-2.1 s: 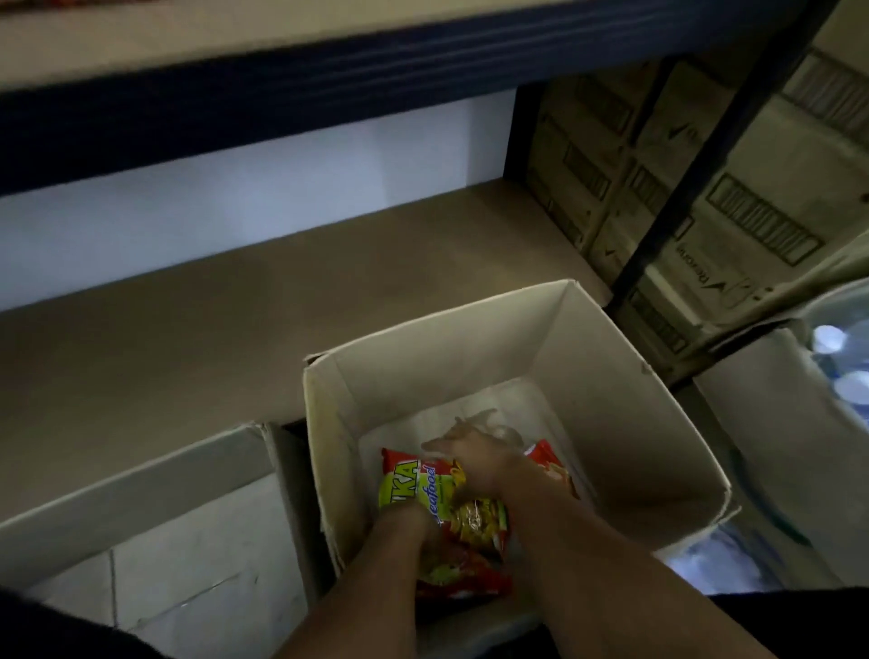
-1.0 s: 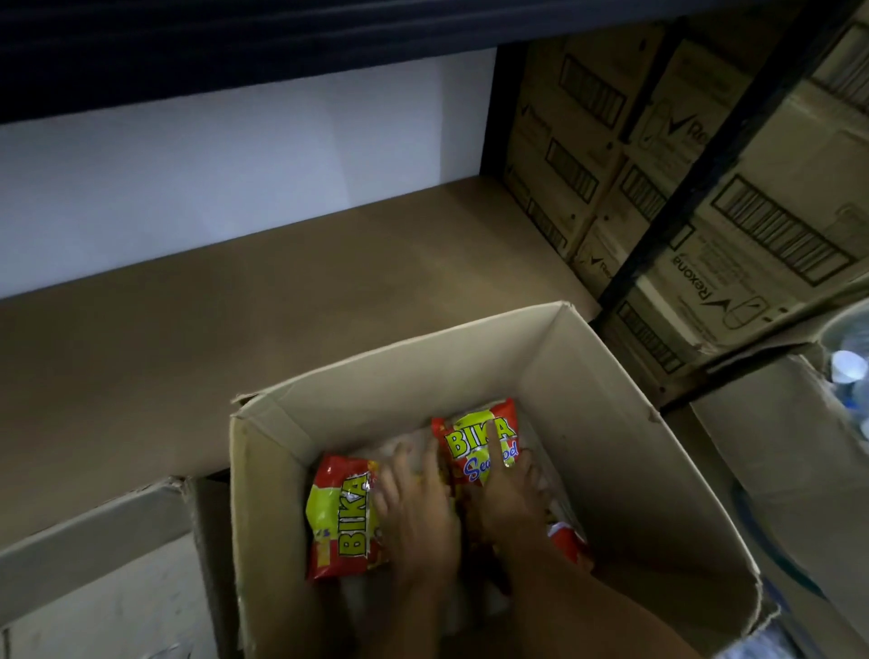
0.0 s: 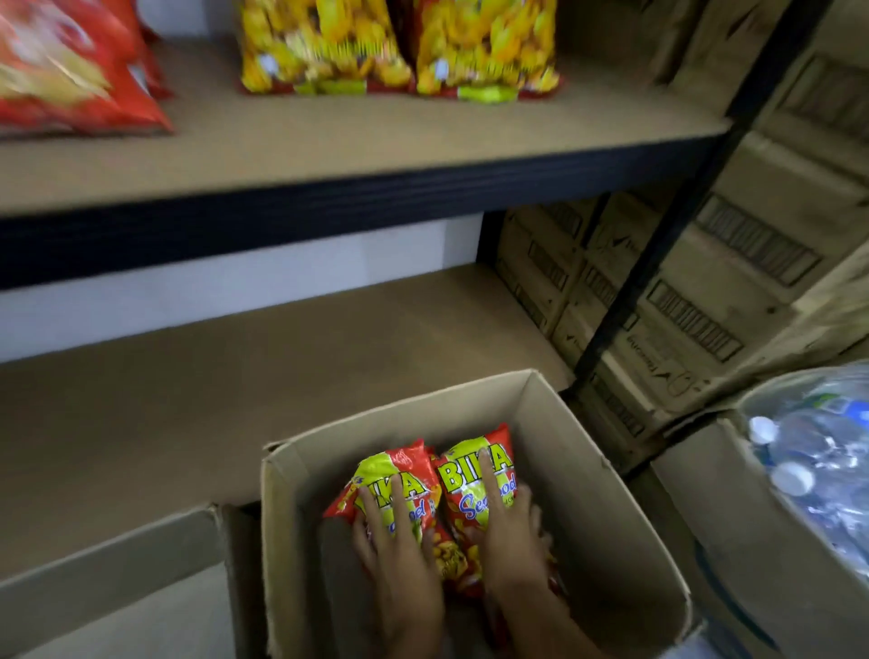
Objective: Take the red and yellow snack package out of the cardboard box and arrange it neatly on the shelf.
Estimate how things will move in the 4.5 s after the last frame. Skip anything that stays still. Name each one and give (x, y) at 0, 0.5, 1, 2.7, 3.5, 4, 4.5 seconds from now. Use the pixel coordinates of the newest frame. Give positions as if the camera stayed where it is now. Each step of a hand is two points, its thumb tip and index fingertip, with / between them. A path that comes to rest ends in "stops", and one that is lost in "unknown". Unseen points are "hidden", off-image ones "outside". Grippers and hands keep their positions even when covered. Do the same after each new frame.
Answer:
red and yellow BIKA Seafood bag: (401, 514) (400, 396) outside (331, 23) (365, 37) stops
red and yellow BIKA Seafood bag: (481, 503) (533, 368) (569, 94) (496, 62) (528, 61) stops
small red prawn cracker bag: (527, 573) (527, 573) (527, 573) (527, 573) (527, 573) (492, 569) (461, 565)
left hand: (437, 540)/(401, 484) (461, 412)/(395, 315) outside outside (355, 492)/(344, 435) (335, 515)/(283, 436) (283, 521)/(271, 433)
right hand: (468, 522)/(491, 451) (510, 422)/(633, 339) outside outside (487, 484)/(492, 423) unknown

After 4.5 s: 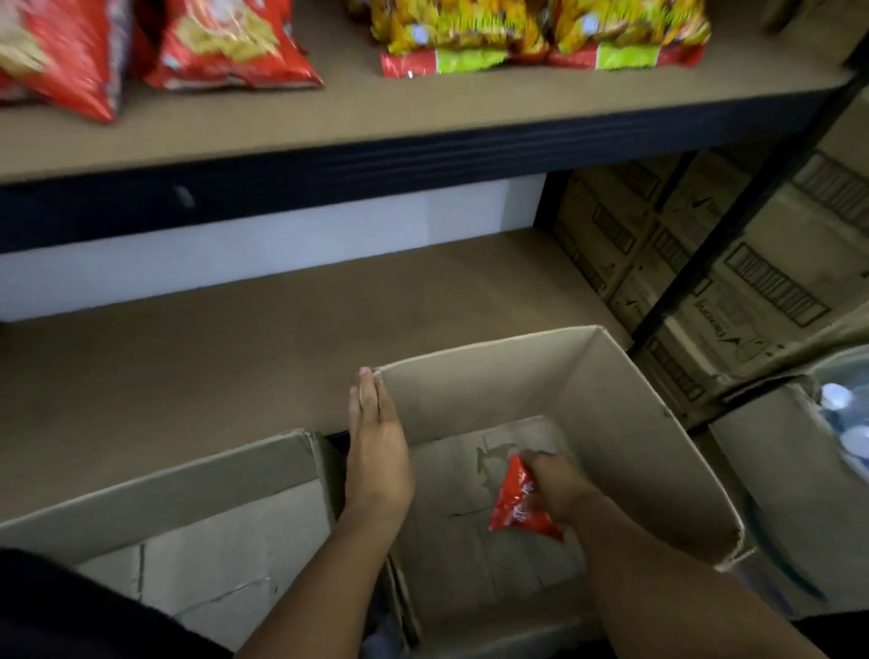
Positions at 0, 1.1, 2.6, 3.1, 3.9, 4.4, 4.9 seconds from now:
small red prawn cracker bag: (523, 500) hidden outside outside outside outside outside
left hand: (377, 445)/(367, 368) outside outside outside (29, 53)/outside (41, 65)/outside (52, 72)/outside
right hand: (515, 490)/(519, 458) outside outside outside (116, 18)/outside outside (81, 18)/outside

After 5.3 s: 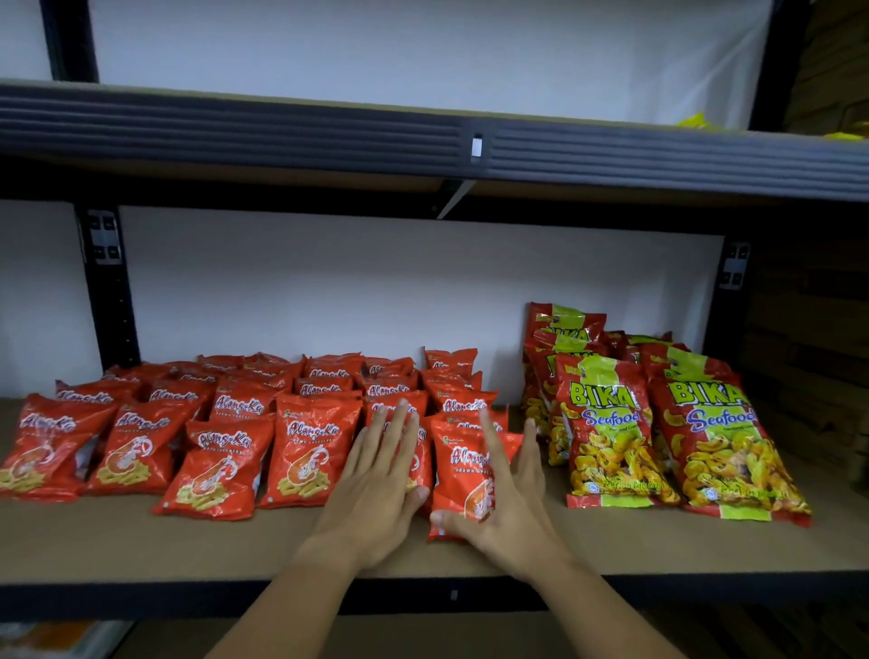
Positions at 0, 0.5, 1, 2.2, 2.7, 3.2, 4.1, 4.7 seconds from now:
small red prawn cracker bag: (470, 478) (466, 457) (467, 452) (477, 444) stops
left hand: (429, 478)/(412, 411) (422, 454)/(406, 398) (424, 460)/(408, 400) (312, 458)/(274, 394) unknown
right hand: (431, 516)/(493, 412) (432, 493)/(473, 401) (424, 493)/(476, 391) (313, 498)/(340, 403) (267, 381)/(286, 347) (264, 373)/(280, 352) (260, 390)/(259, 379) (127, 381)/(151, 351)

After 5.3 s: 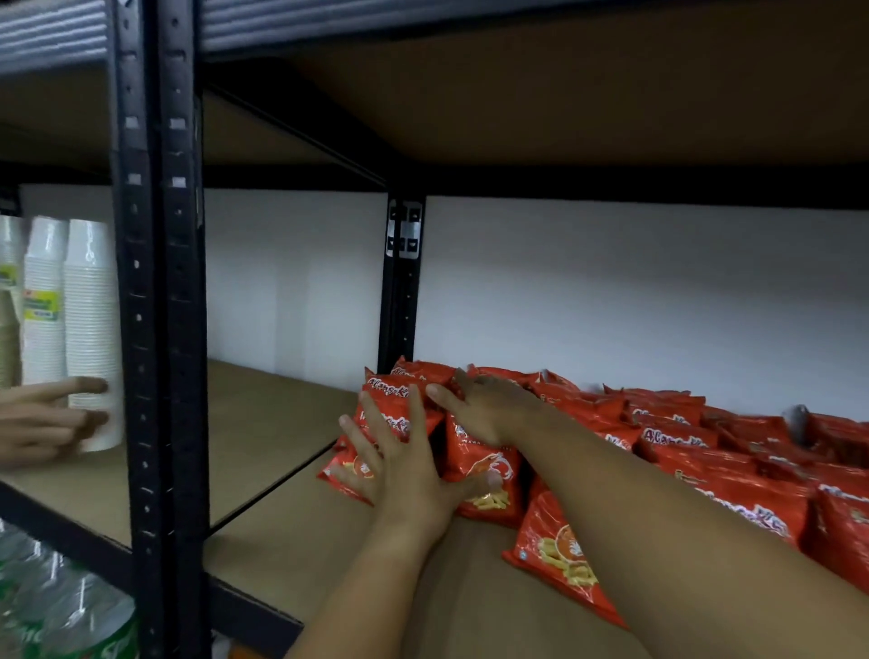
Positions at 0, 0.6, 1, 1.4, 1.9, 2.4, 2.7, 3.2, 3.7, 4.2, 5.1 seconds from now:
small red prawn cracker bag: (373, 446) (374, 439) (388, 443) (404, 433) (400, 437) (400, 434) (403, 445) (460, 502) hidden hidden hidden
left hand: (505, 475)/(414, 384) (484, 448)/(346, 382) (486, 449)/(339, 399) (422, 421)/(377, 379) (456, 418)/(391, 378) (514, 468)/(387, 383) (522, 464)/(390, 373) outside/(639, 501) outside outside outside
right hand: (427, 386)/(456, 370) (371, 378)/(377, 353) (359, 388)/(378, 397) (395, 384)/(393, 367) (419, 383)/(410, 381) (428, 403)/(421, 379) (486, 406)/(476, 379) outside outside outside outside

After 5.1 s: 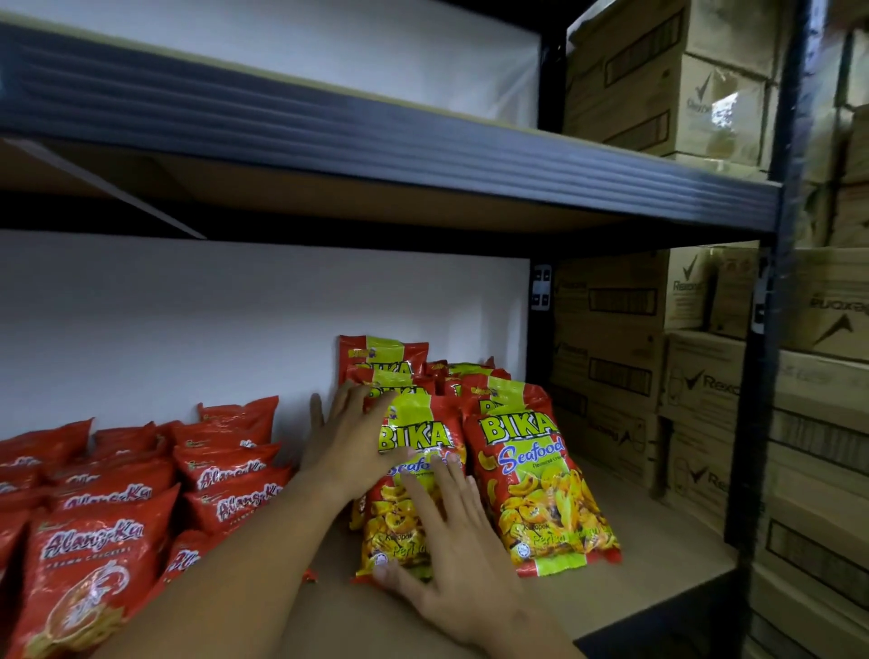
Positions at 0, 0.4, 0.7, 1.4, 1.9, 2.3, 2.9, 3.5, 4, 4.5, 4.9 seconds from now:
red and yellow BIKA Seafood bag: (535, 478) (530, 473) (528, 477) (527, 458) (525, 456) (527, 465) (540, 484) (540, 484) (540, 484) hidden hidden
left hand: (413, 445)/(392, 384) (460, 436)/(440, 364) (577, 464)/(518, 388) (570, 453)/(535, 385) (564, 458)/(504, 395) (523, 458)/(483, 395) (568, 298)/(558, 245) outside (417, 106)/(388, 114) (374, 46)/(366, 92) (354, 162)/(344, 172)
right hand: (373, 563)/(405, 465) (500, 547)/(561, 447) (511, 537)/(562, 435) (508, 510)/(552, 426) (513, 517)/(552, 430) (516, 525)/(569, 434) (534, 359)/(541, 322) outside (431, 86)/(425, 69) (399, 41)/(404, 56) (254, 101)/(334, 132)

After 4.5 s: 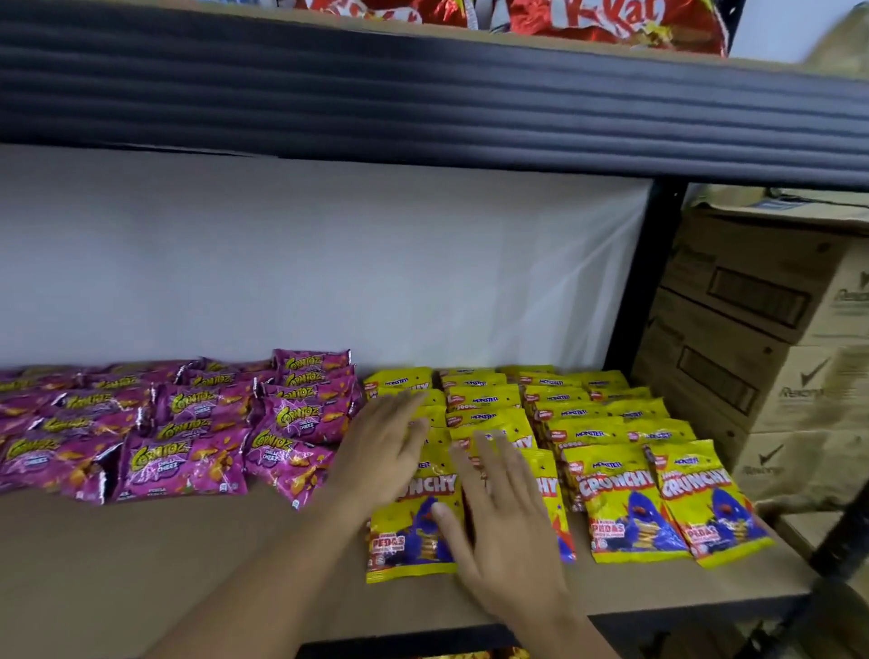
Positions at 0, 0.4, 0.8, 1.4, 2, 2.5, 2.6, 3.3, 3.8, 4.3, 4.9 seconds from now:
left hand: (427, 417)/(426, 389) (420, 385)/(415, 363) (425, 388)/(426, 377) (435, 388)/(433, 366) (493, 408)/(488, 420) (513, 400)/(518, 402) (515, 393)/(527, 388) (505, 394)/(509, 376) (576, 397)/(574, 371) (589, 409)/(570, 383) (600, 397)/(586, 369)
right hand: (435, 502)/(449, 443) (334, 520)/(396, 448) (338, 510)/(391, 448) (347, 492)/(397, 434) (475, 508)/(500, 441) (468, 499)/(488, 435) (469, 498)/(491, 431) (479, 485)/(507, 423) (586, 509)/(592, 474) (574, 507)/(581, 479) (578, 500)/(587, 465)

